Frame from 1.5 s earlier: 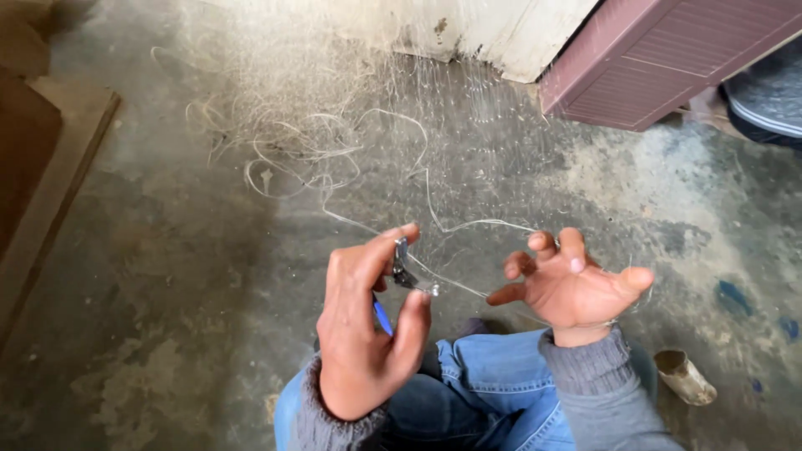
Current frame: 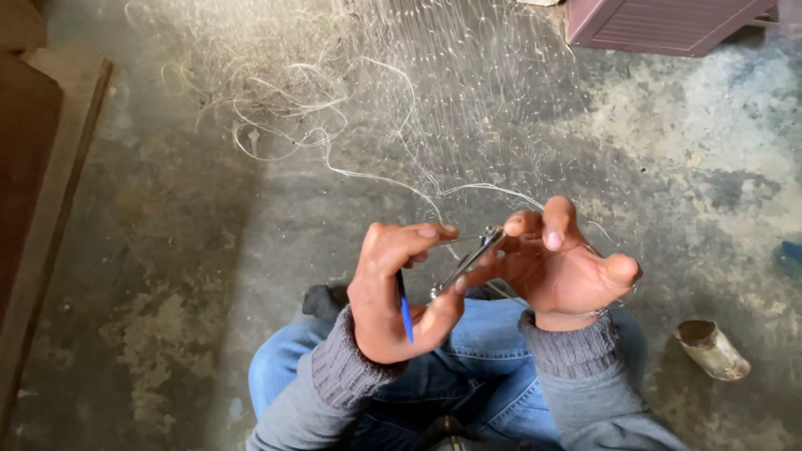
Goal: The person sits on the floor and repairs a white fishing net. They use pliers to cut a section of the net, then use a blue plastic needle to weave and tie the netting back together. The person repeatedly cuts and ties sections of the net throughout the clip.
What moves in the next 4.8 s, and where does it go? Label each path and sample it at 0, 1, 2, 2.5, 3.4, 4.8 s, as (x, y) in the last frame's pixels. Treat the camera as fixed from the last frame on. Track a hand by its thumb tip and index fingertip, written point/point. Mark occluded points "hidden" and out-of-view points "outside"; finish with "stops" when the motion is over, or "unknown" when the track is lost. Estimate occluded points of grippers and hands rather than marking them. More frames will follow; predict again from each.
metal nail clipper: (467, 261) (455, 259) (437, 276) (444, 275) (440, 268) hidden
blue plastic netting needle: (402, 301) (390, 297) (393, 334) (404, 334) (400, 328) hidden
white fishing net: (426, 81) (425, 84) (417, 111) (425, 114) (428, 114) (459, 114)
left hand: (454, 279)/(431, 240) (441, 272)/(422, 237) (431, 288)/(416, 238) (442, 277)/(422, 240) (439, 273)/(417, 234) outside/(365, 439)
right hand: (625, 265)/(556, 250) (606, 271)/(542, 255) (606, 281)/(543, 243) (566, 307)/(538, 254) (555, 314)/(538, 265) (644, 229)/(568, 226)

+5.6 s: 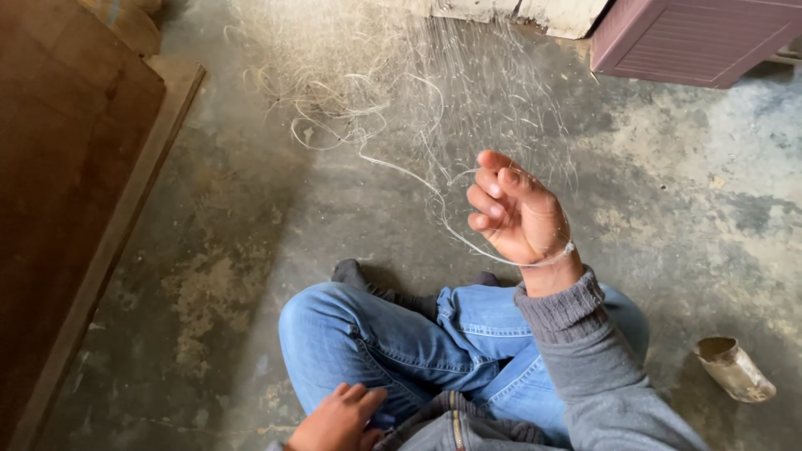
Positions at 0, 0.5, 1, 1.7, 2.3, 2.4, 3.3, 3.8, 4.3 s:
blue plastic netting needle: (386, 420) (560, 394) (366, 173) (363, 205) (320, 184) (231, 178) (413, 199) (406, 192) (316, 167)
white fishing net: (457, 88) (434, 83) (434, 86) (404, 88) (432, 88) (435, 88) (428, 102) (449, 93) (446, 79)
left hand: (378, 435)/(386, 393) (545, 385)/(600, 396) (355, 167)/(373, 153) (388, 197)/(416, 189) (321, 163)/(336, 158) (244, 143)/(249, 148) (434, 189)/(439, 183) (429, 185)/(433, 179) (304, 166)/(319, 153)
right hand: (504, 177)/(483, 159) (479, 191)/(472, 184) (449, 224)/(450, 184) (439, 212)/(446, 207) (490, 181)/(488, 187) (500, 183)/(487, 163) (455, 205)/(464, 195) (474, 184)/(477, 181) (469, 173)/(472, 168)

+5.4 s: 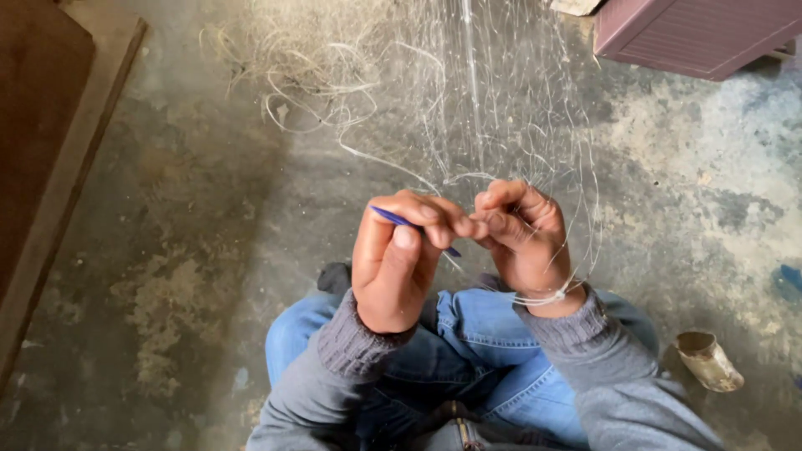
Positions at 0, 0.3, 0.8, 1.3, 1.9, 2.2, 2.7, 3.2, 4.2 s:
blue plastic netting needle: (415, 231) (437, 228) (447, 224) (424, 226) (436, 215) (459, 227) (444, 221) (445, 226) (521, 289)
white fishing net: (464, 81) (470, 84) (462, 79) (481, 75) (470, 78) (471, 76) (463, 77) (469, 79) (444, 84)
left hand: (406, 236)/(429, 224) (431, 229)/(456, 223) (441, 223)/(471, 218) (428, 228)/(455, 218) (433, 218)/(457, 204) (462, 234)/(488, 222) (446, 229)/(471, 221) (444, 226)/(470, 215) (518, 280)/(527, 268)
right hand: (488, 218)/(489, 205) (487, 222)/(486, 207) (472, 248)/(475, 204) (504, 206)/(504, 207) (469, 227)/(469, 206) (471, 221)/(469, 214) (476, 216)/(471, 203) (491, 215)/(488, 213) (484, 212)/(479, 203)

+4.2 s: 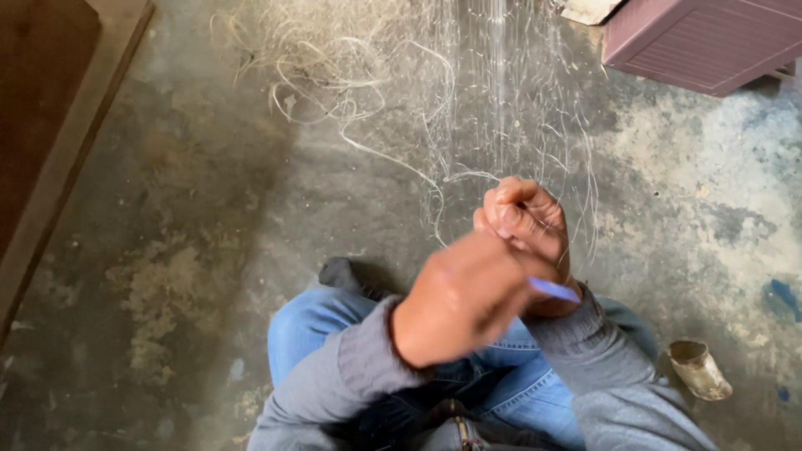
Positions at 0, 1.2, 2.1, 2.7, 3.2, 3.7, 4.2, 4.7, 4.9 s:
blue plastic netting needle: (543, 287) (466, 215) (371, 173) (336, 169) (327, 167) (338, 165) (315, 167) (314, 167) (401, 176)
white fishing net: (470, 81) (486, 86) (498, 79) stops
left hand: (540, 278)/(550, 267) (489, 209)/(493, 203) (349, 165)/(371, 156) (310, 160)/(326, 152) (300, 158)/(319, 151) (329, 168)/(351, 154) (290, 169)/(313, 155) (285, 169)/(309, 155) (388, 176)/(422, 159)
right hand: (501, 211)/(498, 202) (498, 209)/(496, 206) (514, 194)/(516, 186) (515, 192)/(519, 186) (517, 193)/(519, 189) (521, 197)/(523, 191) (518, 195)/(521, 191) (520, 195)/(522, 192) (511, 204)/(513, 201)

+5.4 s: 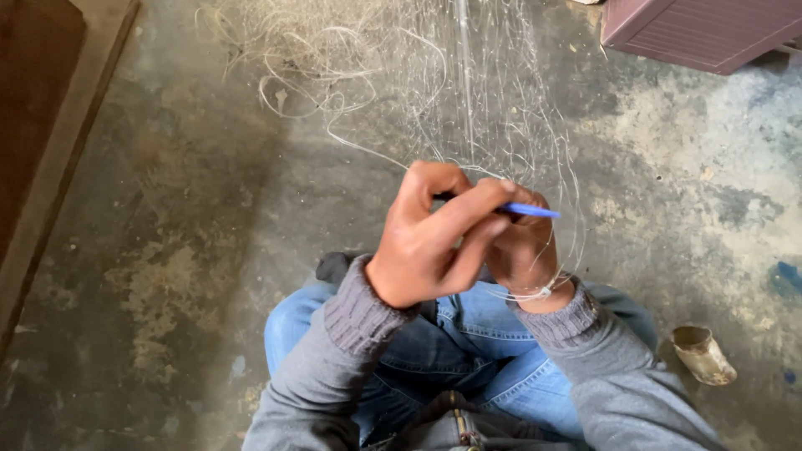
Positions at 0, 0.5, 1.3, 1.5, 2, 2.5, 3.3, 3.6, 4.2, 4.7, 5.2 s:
blue plastic netting needle: (509, 207) (509, 250) (464, 231) (421, 286) (357, 349) (471, 350) (476, 231) (542, 361) (483, 215) (473, 213) (499, 249)
white fishing net: (464, 75) (481, 65) (471, 69) (464, 66) (476, 65) (480, 65) (472, 70) (475, 72) (462, 73) stops
left hand: (497, 217)/(504, 190) (516, 258)/(525, 239) (463, 248)/(485, 212) (434, 288)/(451, 276) (407, 331)/(409, 339) (476, 344)/(502, 349) (460, 231)/(479, 227) (522, 350)/(539, 348) (455, 217)/(469, 213) (455, 214)/(468, 209) (480, 309)/(522, 284)
right hand: (475, 216)/(485, 217) (526, 193)/(521, 193) (510, 209)/(506, 209) (507, 210)/(513, 219) (515, 202)/(519, 208) (486, 232)/(515, 214) (576, 202)/(524, 217) (505, 227)/(529, 213) (618, 217)/(517, 233) (605, 218)/(517, 233) (537, 212)/(502, 224)

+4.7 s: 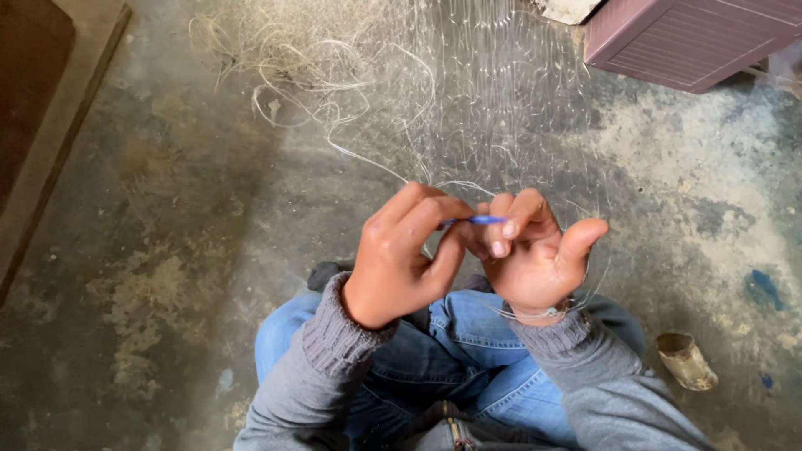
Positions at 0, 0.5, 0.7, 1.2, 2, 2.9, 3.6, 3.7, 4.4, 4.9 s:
blue plastic netting needle: (471, 220) (500, 257) (513, 420) (380, 441) (483, 232) (533, 423) (424, 162) (482, 148) (535, 243) (598, 371)
white fishing net: (457, 81) (462, 84) (462, 82) (472, 78) (460, 76) (462, 68) (474, 63) (481, 66) (472, 77) (481, 79)
left hand: (453, 221)/(467, 217) (483, 317)/(521, 292) (512, 398)/(522, 390) (376, 442)/(396, 412) (478, 233)/(482, 225) (541, 400)/(551, 394) (437, 157)/(435, 140) (483, 148)/(460, 145) (515, 238)/(538, 223) (574, 348)/(594, 344)
right hand: (600, 227)/(514, 241) (533, 220)/(497, 231) (527, 223)/(511, 222) (476, 220)/(514, 208) (526, 239)/(496, 242) (562, 172)/(512, 181) (633, 263)/(584, 233) (632, 269)/(585, 235) (592, 270)/(548, 225) (542, 242)/(547, 201)

